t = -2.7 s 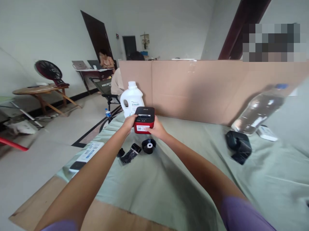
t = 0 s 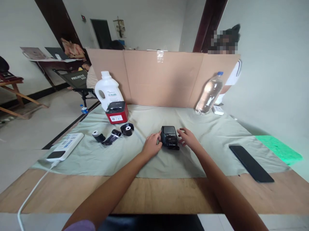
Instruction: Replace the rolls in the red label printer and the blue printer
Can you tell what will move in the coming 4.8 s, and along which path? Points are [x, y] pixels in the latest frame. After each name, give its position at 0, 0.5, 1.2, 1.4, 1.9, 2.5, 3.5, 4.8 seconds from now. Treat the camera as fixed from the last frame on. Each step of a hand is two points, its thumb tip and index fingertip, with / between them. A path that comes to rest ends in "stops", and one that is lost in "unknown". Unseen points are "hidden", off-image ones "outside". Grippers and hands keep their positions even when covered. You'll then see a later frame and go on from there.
left hand: [159, 142]/[163, 136] [159, 143]/[162, 138] [159, 143]/[162, 141] [159, 143]/[162, 142] [158, 142]/[162, 139] [158, 142]/[161, 142] [157, 143]/[162, 144] [164, 127]/[165, 126]
right hand: [177, 130]/[178, 130] [173, 146]/[177, 144] [180, 134]/[182, 135] [178, 135]/[176, 135] [174, 140]/[178, 148] [177, 144]/[182, 149] [176, 136]/[172, 134] [176, 134]/[174, 129]

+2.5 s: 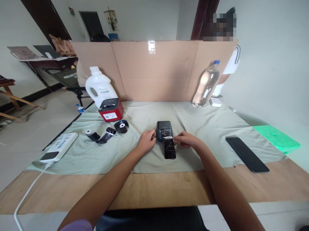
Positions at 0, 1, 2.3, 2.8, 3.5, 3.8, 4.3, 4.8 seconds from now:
small dark blue printer: [165, 131] [165, 132] [165, 128] [165, 129] [166, 129] [165, 127] [166, 124] [166, 124]
black roll with white core: hidden hidden hidden [165, 124] [165, 120] [158, 120] [158, 131] [162, 132]
left hand: [154, 138]/[156, 137] [152, 139]/[157, 140] [158, 123]/[160, 121] [162, 127]/[164, 125] [162, 122]/[163, 119] [157, 121]/[158, 120] [153, 127]/[155, 129] [160, 133]/[159, 127]
right hand: [172, 138]/[177, 144] [171, 130]/[168, 128] [171, 129]/[169, 124] [171, 129]/[170, 124] [171, 129]/[169, 124] [172, 129]/[170, 124] [169, 132]/[165, 124] [167, 134]/[165, 129]

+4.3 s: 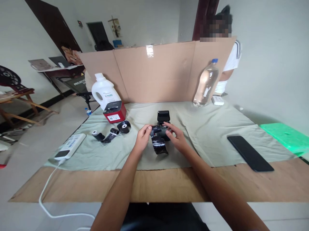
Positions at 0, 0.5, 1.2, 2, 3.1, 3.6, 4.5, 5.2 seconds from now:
black roll with white core: [156, 130] [160, 131] [160, 132] [159, 133] [155, 131] [157, 131] [108, 131] [115, 134]
left hand: [151, 126]/[154, 128] [158, 132]/[158, 126] [159, 134]/[158, 128] [161, 138]/[159, 128] [160, 137]/[158, 123] [162, 137]/[157, 121] [115, 130]/[109, 127] [123, 130]/[115, 124]
right hand: [166, 131]/[163, 123] [165, 132]/[162, 128] [166, 132]/[163, 128] [163, 133]/[161, 130] [160, 133]/[161, 133] [161, 132]/[160, 133] [153, 140]/[152, 136] [154, 140]/[153, 136]

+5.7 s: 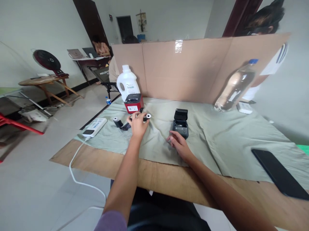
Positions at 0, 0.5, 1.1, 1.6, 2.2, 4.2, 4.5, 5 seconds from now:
small dark blue printer: [181, 125] [181, 125] [181, 127] [181, 127] [180, 131] [218, 117] stops
black roll with white core: [147, 117] [178, 125] [182, 123] [181, 124] hidden hidden hidden hidden
left hand: [148, 120]/[148, 114] [178, 130]/[175, 121] [180, 135]/[176, 128] [181, 136]/[177, 128] [181, 136]/[179, 129] [212, 124]/[216, 112] [212, 123]/[214, 111] [210, 120]/[211, 111]
right hand: [171, 137]/[169, 133] [183, 131]/[181, 126] [184, 121]/[182, 120] [184, 117]/[187, 110] [182, 125]/[181, 120] unknown

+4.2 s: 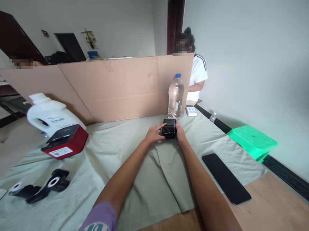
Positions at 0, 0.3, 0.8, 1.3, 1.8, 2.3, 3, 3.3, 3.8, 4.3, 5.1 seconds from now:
red label printer: [66, 142] [66, 142] [66, 142] [67, 141] [71, 139] [121, 130] [129, 153] stops
left hand: [166, 138]/[166, 124] [166, 136]/[165, 123] [162, 135]/[161, 124] [50, 139]/[39, 138] [50, 142]/[53, 139] [96, 135]/[97, 124] [108, 169]/[108, 154] [104, 165]/[110, 157] [103, 161]/[112, 160] [100, 164]/[112, 157] [99, 165]/[111, 156]

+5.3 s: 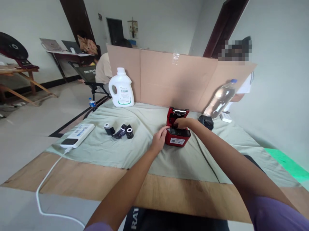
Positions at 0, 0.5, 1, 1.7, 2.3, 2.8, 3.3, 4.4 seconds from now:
black roll with white core: [129, 133] [129, 133] [129, 133] [129, 133] [129, 133] [130, 133] [134, 126] [179, 125]
black roll with white core: hidden [172, 114] [135, 118] [133, 121] stops
right hand: [178, 129]/[175, 130] [171, 117]/[172, 114] [137, 120]/[139, 116] [134, 123]/[135, 113] [139, 125]/[134, 117] [128, 132]/[129, 131] [131, 131]/[131, 128] unknown

